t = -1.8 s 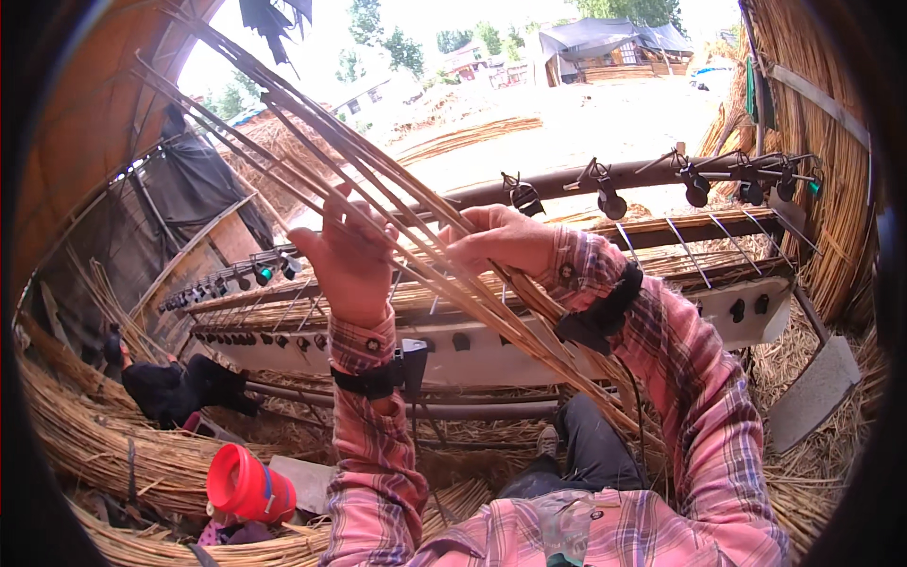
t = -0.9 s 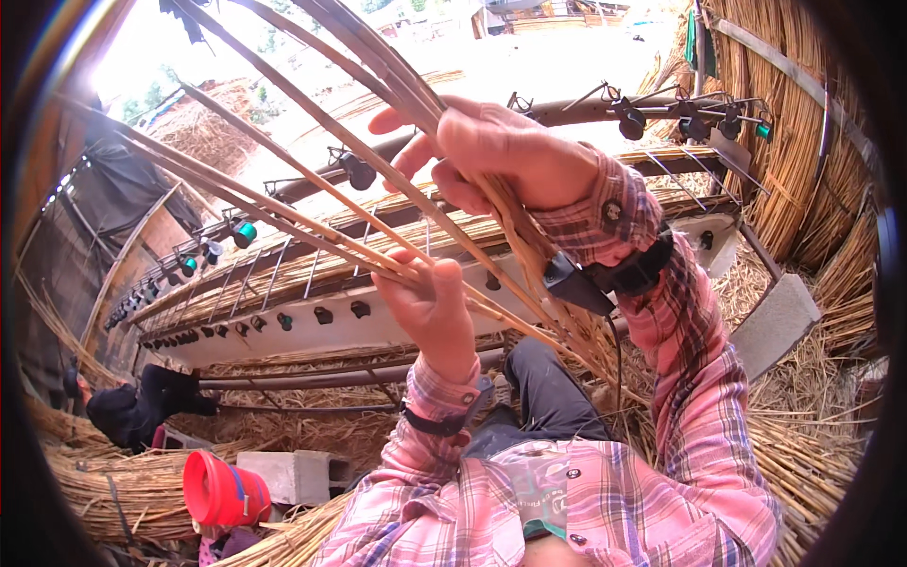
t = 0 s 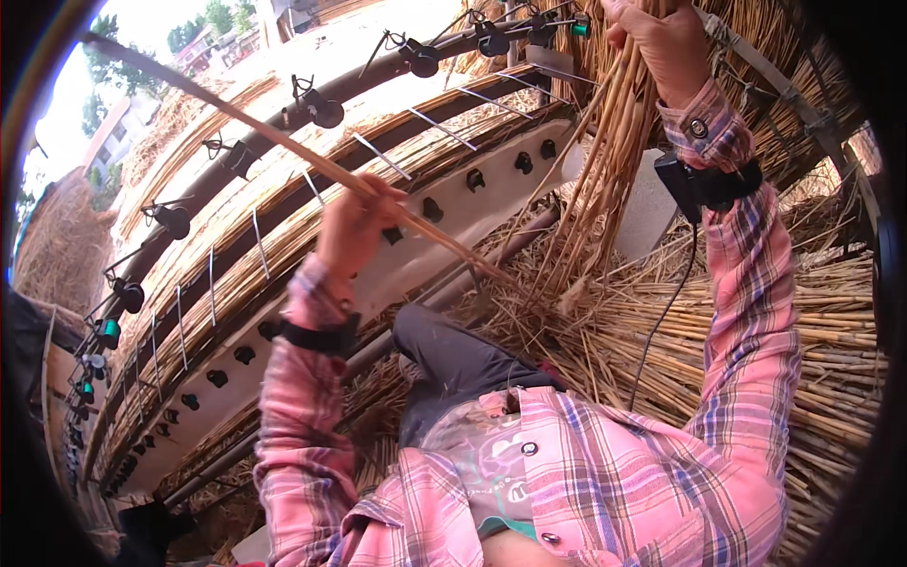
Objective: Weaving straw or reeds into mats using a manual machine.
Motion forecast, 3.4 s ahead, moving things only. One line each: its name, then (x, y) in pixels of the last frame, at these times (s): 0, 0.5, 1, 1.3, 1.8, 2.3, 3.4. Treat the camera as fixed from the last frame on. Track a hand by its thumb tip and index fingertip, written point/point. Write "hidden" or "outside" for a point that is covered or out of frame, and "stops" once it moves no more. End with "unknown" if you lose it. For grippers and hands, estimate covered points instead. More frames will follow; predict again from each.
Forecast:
handful of long reeds: (631, 78) (751, 161) (770, 170) (771, 171) (774, 179) (761, 157) (250, 139)
pair of reed stalks: (347, 181) (309, 211) (290, 227) (340, 248) (333, 217) (340, 156) hidden
right hand: (620, 2)/outside (763, 117)/(768, 124) (776, 135)/(778, 141) (778, 139)/(782, 145) (784, 143)/(788, 149) (765, 122)/(769, 127) (251, 140)/(269, 56)

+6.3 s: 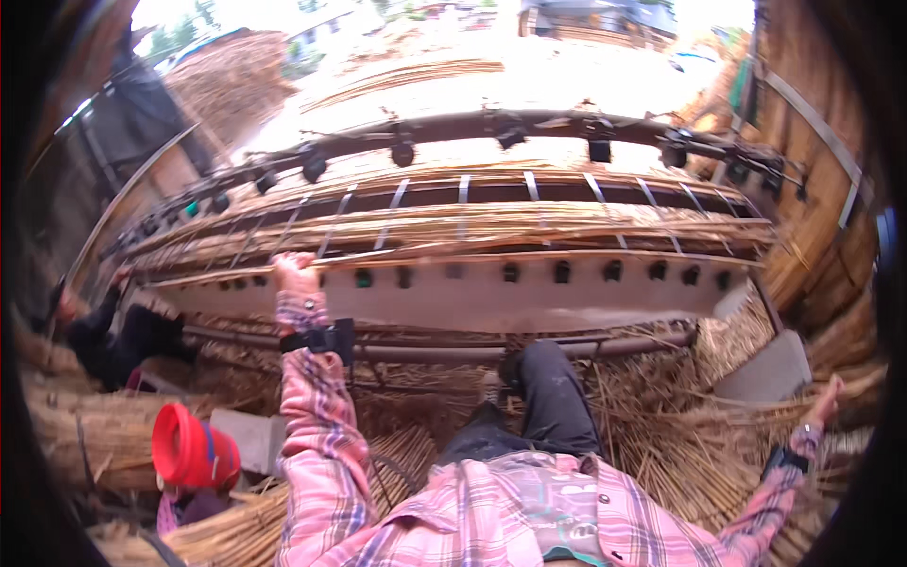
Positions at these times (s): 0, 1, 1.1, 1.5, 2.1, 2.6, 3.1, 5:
handful of long reeds: (808, 408) (817, 392) (808, 385) (673, 248) (623, 256) (683, 195) (575, 194) hidden
few thin reed stalks: (354, 259) (563, 182) (554, 185) hidden hidden hidden hidden hidden
small bunch of plumed reeds: hidden hidden hidden hidden (517, 234) (470, 198) (369, 263) (335, 291)
left hand: (290, 244)/(290, 253) (527, 184)/(522, 180) (524, 160)/(531, 166) (663, 283)/(666, 251) (574, 310)/(575, 312) (500, 229)/(498, 226) (379, 303)/(400, 272) (287, 270)/(298, 268)
right hand: (834, 377)/(830, 380) (809, 374)/(809, 375) (801, 367)/(803, 366) (646, 310)/(646, 294) (624, 319)/(618, 320) (703, 304)/(696, 306) (585, 373)/(584, 360) unknown

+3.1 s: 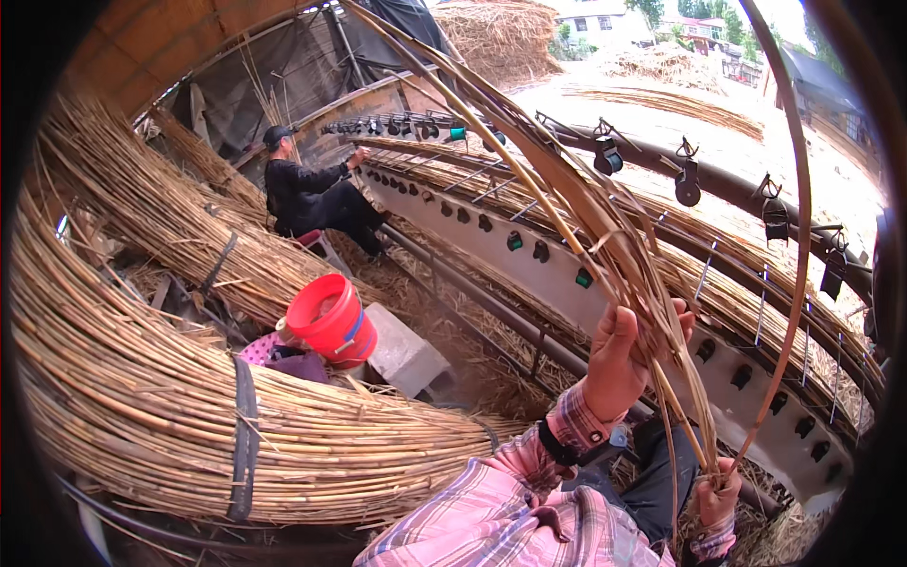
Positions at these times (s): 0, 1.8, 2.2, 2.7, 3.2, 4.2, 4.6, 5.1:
handful of long reeds: (794, 312) hidden hidden hidden hidden (551, 242) (590, 257) (623, 225)
small bunch of plumed reeds: (631, 276) (557, 274) (710, 285) (776, 296) (773, 287) hidden hidden hidden
left hand: (620, 315)/(650, 299) (524, 232)/(535, 235) (682, 245)/(688, 249) (740, 288)/(737, 277) (731, 260)/(734, 261) (526, 226)/(545, 242) (572, 241)/(582, 247) (614, 213)/(609, 224)

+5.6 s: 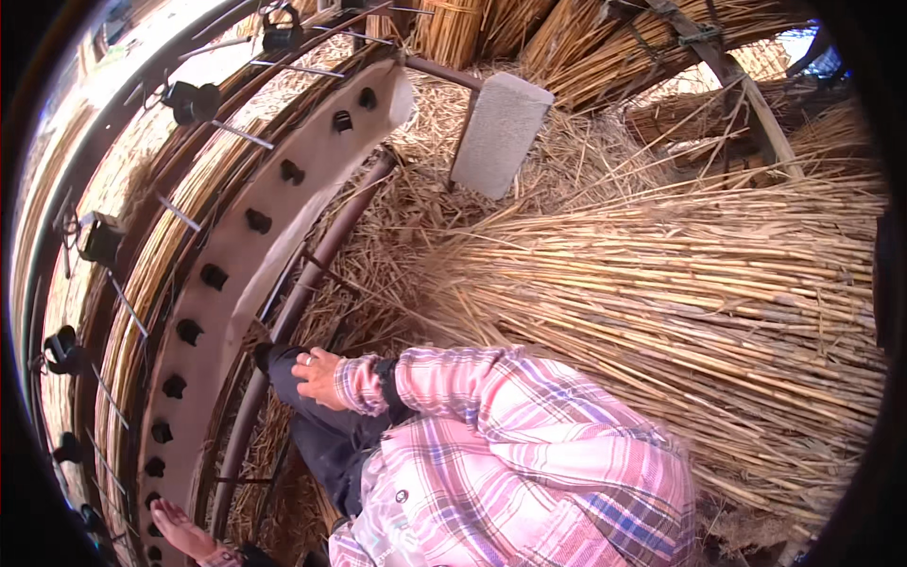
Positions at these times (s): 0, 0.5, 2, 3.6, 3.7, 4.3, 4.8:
pair of reed stalks: hidden hidden (257, 369) (107, 292) (104, 296) hidden hidden
pair of thick reed stalks: hidden hidden hidden hidden hidden (418, 159) (84, 391)
left hand: (155, 510)/(153, 499) (243, 510)/(244, 502) unknown
right hand: (322, 394)/(311, 381) (580, 230)/(584, 229) (214, 457)/(150, 397) (547, 266)/(552, 261) (563, 268)/(568, 265) (397, 241)/(399, 227) (297, 363)/(268, 361)

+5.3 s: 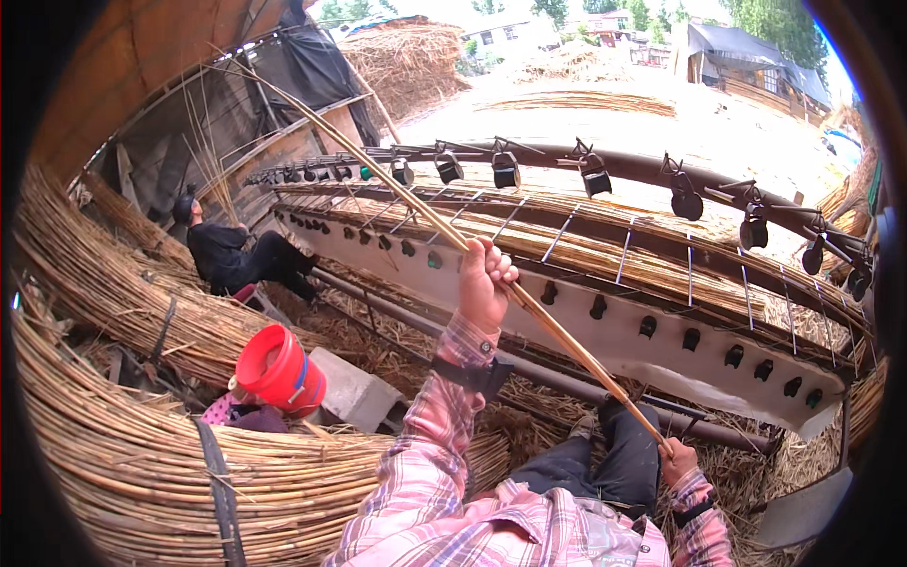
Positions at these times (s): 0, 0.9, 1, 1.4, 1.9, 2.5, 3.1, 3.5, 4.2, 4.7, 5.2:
pair of thick reed stalks: (489, 269) (764, 377) (772, 358) (731, 317) hidden hidden (628, 420) (712, 370) (803, 286) (804, 421) (786, 483)
single long reed: hidden hidden hidden (411, 212) (373, 232) (330, 193) (410, 176) (428, 137) (439, 185) (498, 209) (513, 203)
left hand: (472, 239)/(489, 250) (403, 371)/(406, 368) (402, 358)/(404, 356) (408, 298)/(407, 300) (399, 272)/(386, 281) (348, 229)/(349, 231) (411, 208)/(409, 209) (427, 150)/(422, 132) (437, 185)/(434, 182) (509, 220)/(508, 217) (530, 215)/(529, 198)
right hand: (662, 448)/(665, 446) (759, 360)/(740, 366) (775, 338)/(756, 345) (774, 273)/(759, 294) (595, 208)/(590, 228) (608, 225)/(602, 241) (691, 409)/(676, 408) (769, 348)/(749, 354) (803, 263)/(793, 280) (831, 379)/(814, 397) (830, 441)/(810, 460)

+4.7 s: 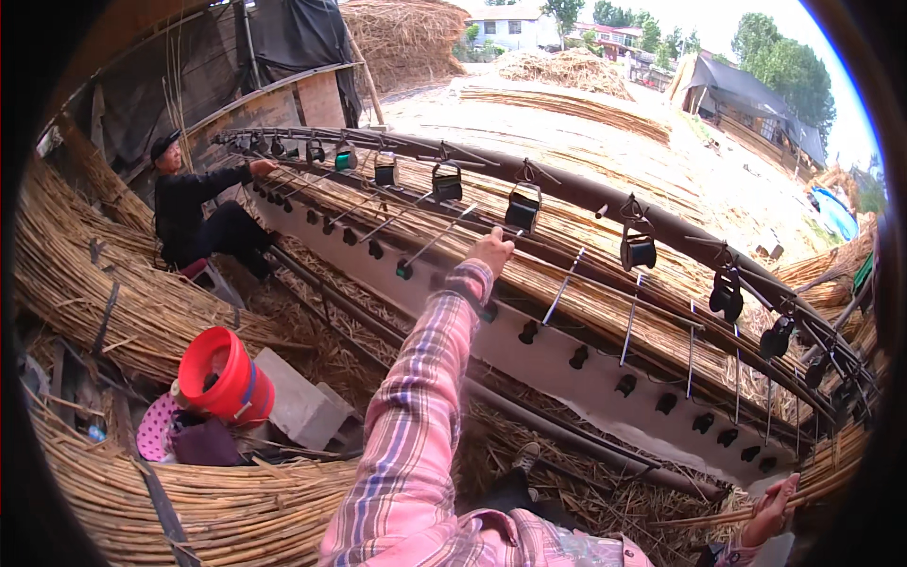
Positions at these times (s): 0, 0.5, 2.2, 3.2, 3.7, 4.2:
pair of thick reed stalks: (765, 510) (740, 561) (432, 354) (551, 339) (676, 313) (732, 343)
single long reed: (496, 238) (520, 241) hidden hidden hidden hidden
left hand: (507, 254)/(506, 250) (542, 265)/(544, 243) (398, 286)/(416, 297) (532, 308)/(542, 315) (587, 264)/(591, 266) (709, 328)/(702, 336)
right hand: (797, 480)/(778, 491) (784, 534)/(764, 544) (575, 517)/(578, 501) (718, 495)/(733, 472) (597, 495)/(604, 484) (566, 510)/(569, 504)

